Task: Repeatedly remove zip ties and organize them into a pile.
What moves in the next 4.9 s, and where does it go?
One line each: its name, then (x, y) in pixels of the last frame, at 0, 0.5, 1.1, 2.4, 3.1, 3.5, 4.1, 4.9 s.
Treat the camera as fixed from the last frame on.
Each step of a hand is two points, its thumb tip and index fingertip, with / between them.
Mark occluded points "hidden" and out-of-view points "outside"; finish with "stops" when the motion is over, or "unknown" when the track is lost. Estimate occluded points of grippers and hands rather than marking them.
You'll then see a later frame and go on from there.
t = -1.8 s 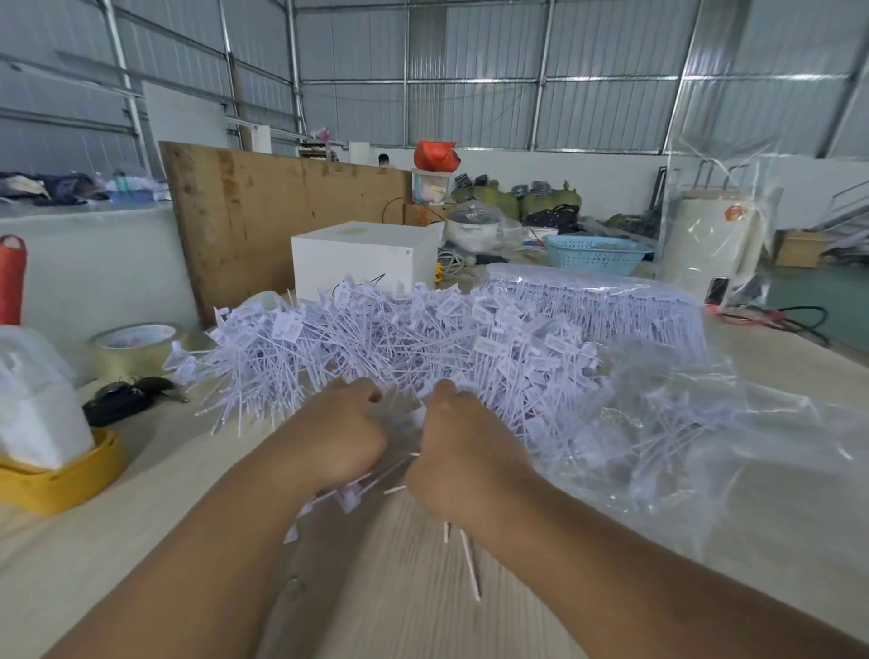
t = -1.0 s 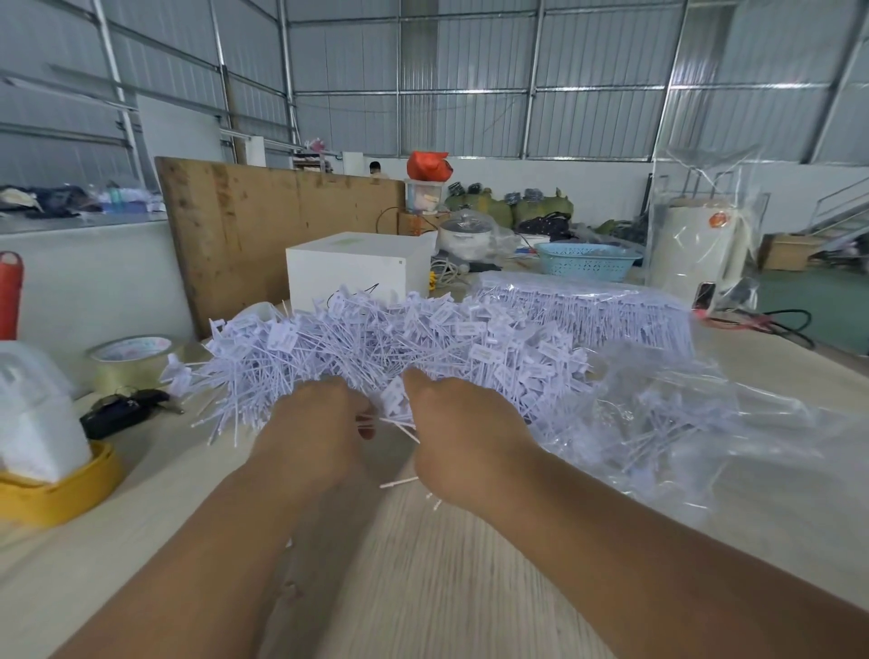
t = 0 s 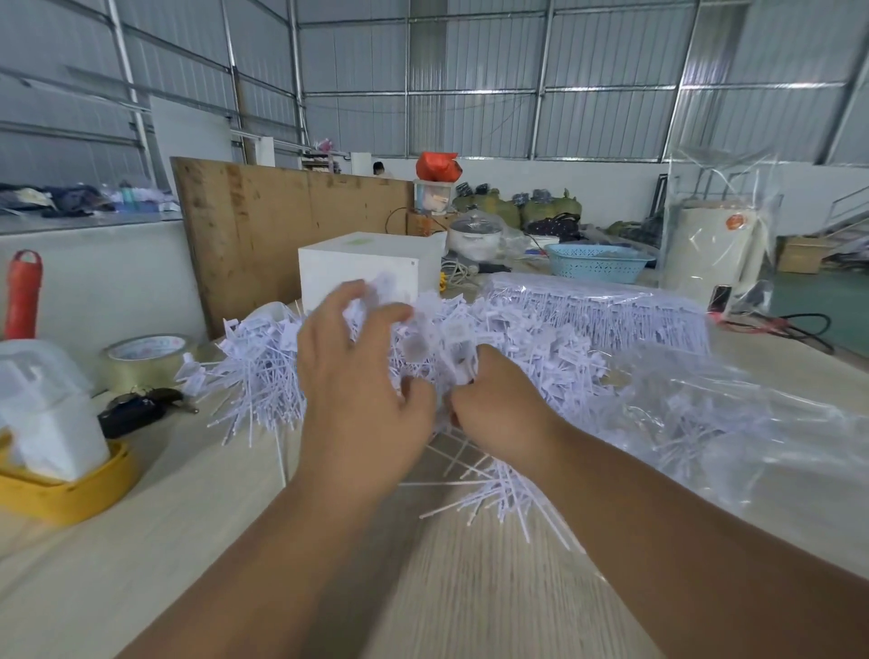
small bunch of white zip ties: (468, 414) (482, 433) (491, 412) (572, 424) (570, 429) (583, 421) (580, 441) (591, 428)
left hand: (410, 379)/(408, 316) (465, 448)/(461, 445) (434, 395)/(447, 387) (496, 365)/(510, 359) (476, 399)/(484, 398) (495, 341)/(504, 350) (568, 430)/(510, 381) (589, 457)/(555, 460)
right hand: (453, 394)/(448, 376) (469, 430)/(481, 423) (480, 389)/(486, 379) (545, 405)/(566, 404) (534, 396)/(531, 413) (530, 402)/(552, 420) (559, 396)/(550, 404) (561, 383)/(557, 386)

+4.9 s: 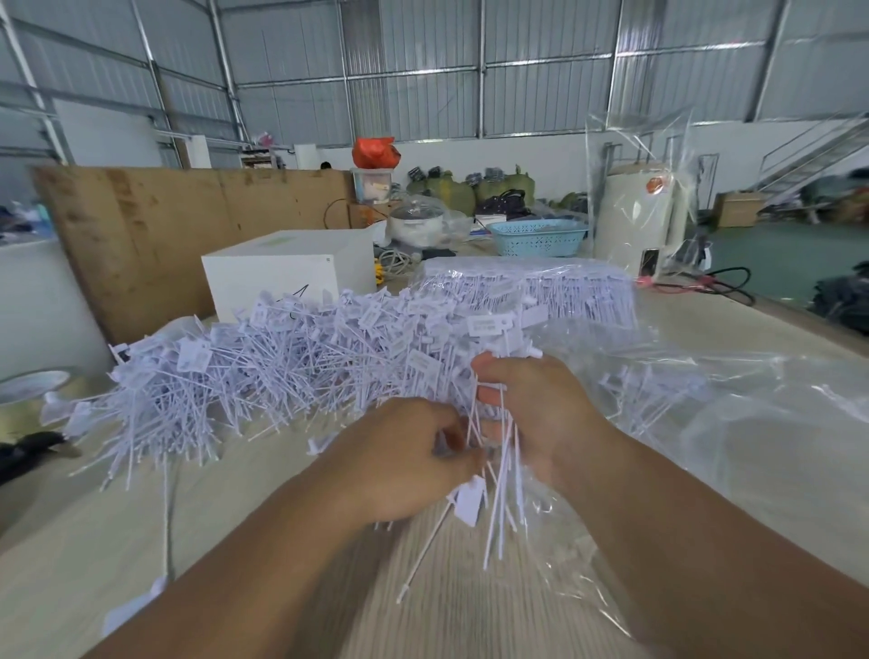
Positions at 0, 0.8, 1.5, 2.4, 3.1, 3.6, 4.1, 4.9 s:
small bunch of white zip ties: (502, 414) (504, 400) (519, 399) (477, 402) (521, 348) (500, 420) (514, 437) (557, 398)
left hand: (493, 448)/(463, 454) (479, 438)/(474, 442) (483, 493)/(472, 460) (433, 377)/(462, 344) (427, 368)/(453, 323) (466, 383)/(505, 382) (472, 418)/(501, 432) (564, 490)/(547, 423)
right hand: (469, 371)/(467, 375) (466, 399)/(475, 366) (511, 362)/(498, 357) (431, 410)/(442, 407) (501, 301)/(504, 329) (464, 371)/(466, 379) (460, 375)/(467, 388) (519, 403)/(549, 403)

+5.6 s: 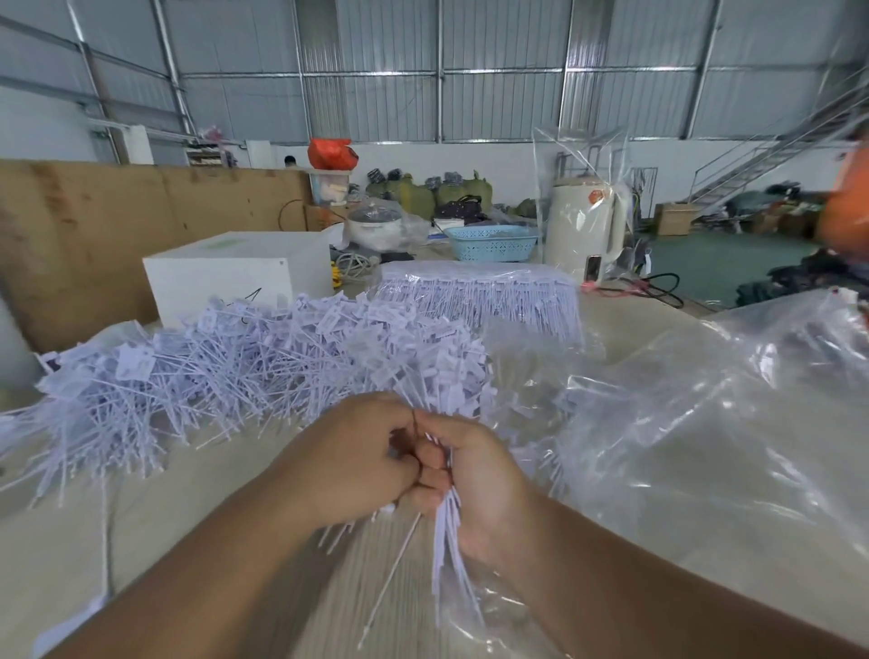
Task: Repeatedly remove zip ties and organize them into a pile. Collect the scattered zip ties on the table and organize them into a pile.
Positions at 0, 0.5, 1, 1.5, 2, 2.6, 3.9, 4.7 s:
small bunch of white zip ties: (443, 469) (468, 454) (495, 437) (529, 426) (553, 446) (599, 452) (543, 470) (537, 445)
clear plastic bag: (679, 435) (679, 435) (679, 435) (679, 435) (632, 421) (650, 430) (645, 434) (658, 427)
left hand: (402, 461)/(415, 462) (389, 436)/(389, 454) (467, 447)/(472, 419) (442, 448)/(428, 448) (402, 455)/(418, 401) (455, 419)/(451, 436) (453, 414)/(459, 418) (463, 440)/(474, 417)
right hand: (410, 420)/(430, 445) (410, 406)/(465, 418) (447, 373)/(490, 395) (463, 380)/(518, 397) (525, 467)/(587, 482) (616, 517)/(642, 503) (551, 530)/(599, 537) (545, 404)/(543, 415)

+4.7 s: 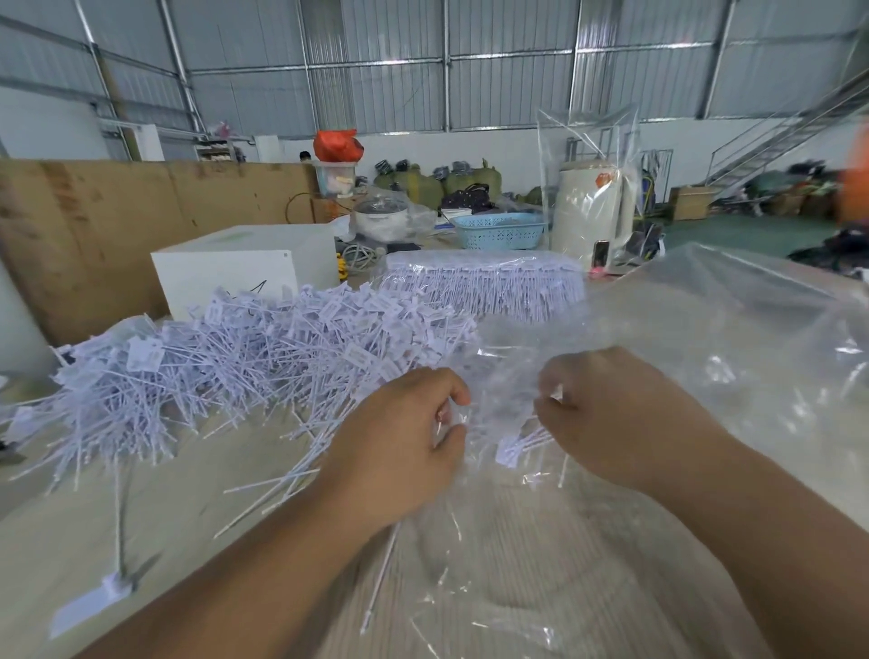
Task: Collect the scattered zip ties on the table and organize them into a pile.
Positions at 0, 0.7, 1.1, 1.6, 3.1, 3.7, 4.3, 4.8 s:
clear plastic bag: (652, 408) (645, 438) (582, 425) (529, 399) (540, 403) stops
large bunch of white zip ties: hidden hidden hidden hidden (368, 388) (360, 371) (336, 372) (363, 358)
left hand: (461, 425)/(471, 402) (443, 453)/(437, 415) (440, 411)/(416, 425) (425, 424)/(408, 423) (379, 384)/(324, 345) (369, 391)/(321, 325) (325, 375)/(295, 342) (360, 375)/(326, 341)
right hand: (542, 389)/(541, 400) (556, 411)/(606, 362) (501, 413)/(519, 382) (465, 403)/(475, 393) (375, 388)/(396, 403) (334, 387)/(357, 376) (346, 402)/(374, 407) (374, 406)/(368, 418)

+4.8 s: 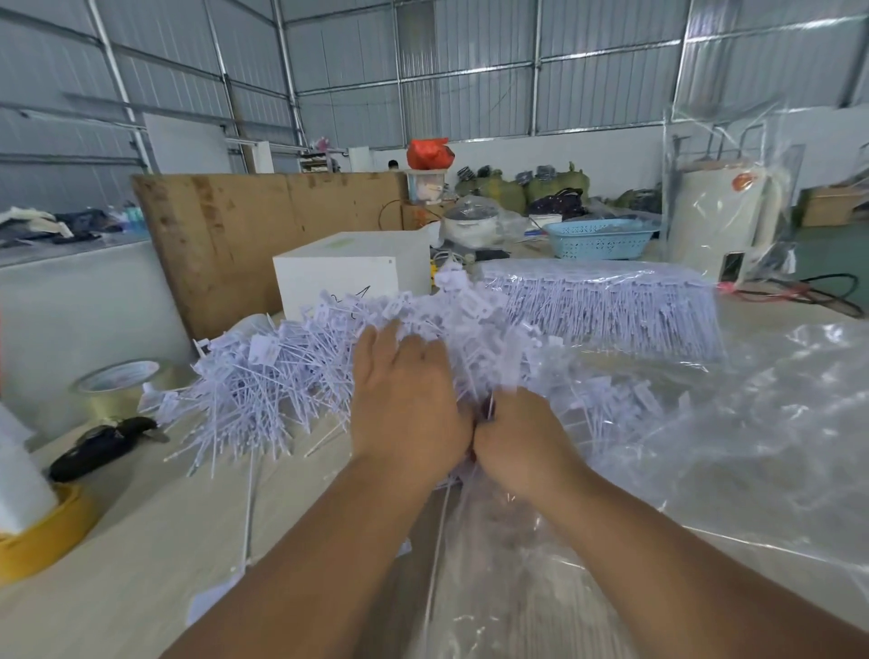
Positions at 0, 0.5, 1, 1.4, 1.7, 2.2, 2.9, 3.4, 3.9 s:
large bunch of white zip ties: (475, 374) (471, 381) (456, 355) (433, 351) (437, 372) (446, 340) (511, 345) (526, 357) (501, 367)
left hand: (472, 392)/(438, 353) (471, 399)/(434, 383) (446, 361)/(422, 360) (416, 331)/(401, 336) (413, 355)/(389, 369) (451, 334)/(433, 336) (508, 394)/(497, 343) (534, 395)/(497, 305) (515, 419)/(469, 319)
right hand: (484, 426)/(478, 438) (491, 384)/(505, 425) (506, 370)/(495, 383) (515, 393)/(491, 371) (535, 387)/(519, 359) (442, 380)/(430, 389) (465, 340)/(435, 350) (506, 329)/(469, 330) (464, 340)/(438, 351)

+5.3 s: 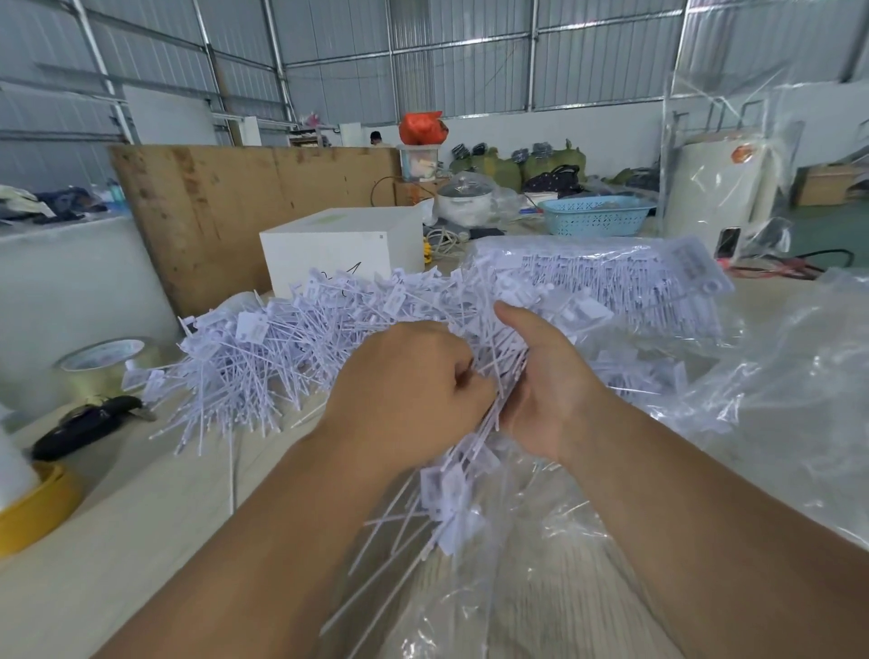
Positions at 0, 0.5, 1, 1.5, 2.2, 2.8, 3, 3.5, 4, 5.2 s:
large bunch of white zip ties: (500, 374) (495, 380) (495, 378) (491, 375) (509, 368) (475, 384) (481, 383) (492, 374) (493, 369) (491, 343)
left hand: (473, 373)/(436, 392) (483, 350)/(457, 371) (470, 362)/(443, 385) (492, 391)/(460, 377) (540, 333)/(534, 303) (395, 284)/(400, 314) (452, 349)/(453, 373) (461, 322)/(477, 347) (465, 340)/(476, 347) (474, 296)/(479, 290)
right hand: (488, 306)/(454, 330) (471, 336)/(452, 348) (476, 336)/(459, 337) (468, 328)/(442, 345) (475, 330)/(458, 327) (447, 341)/(453, 355) (461, 341)/(443, 356) (468, 337)/(457, 341) (466, 326)/(459, 336) (460, 355)/(448, 317)

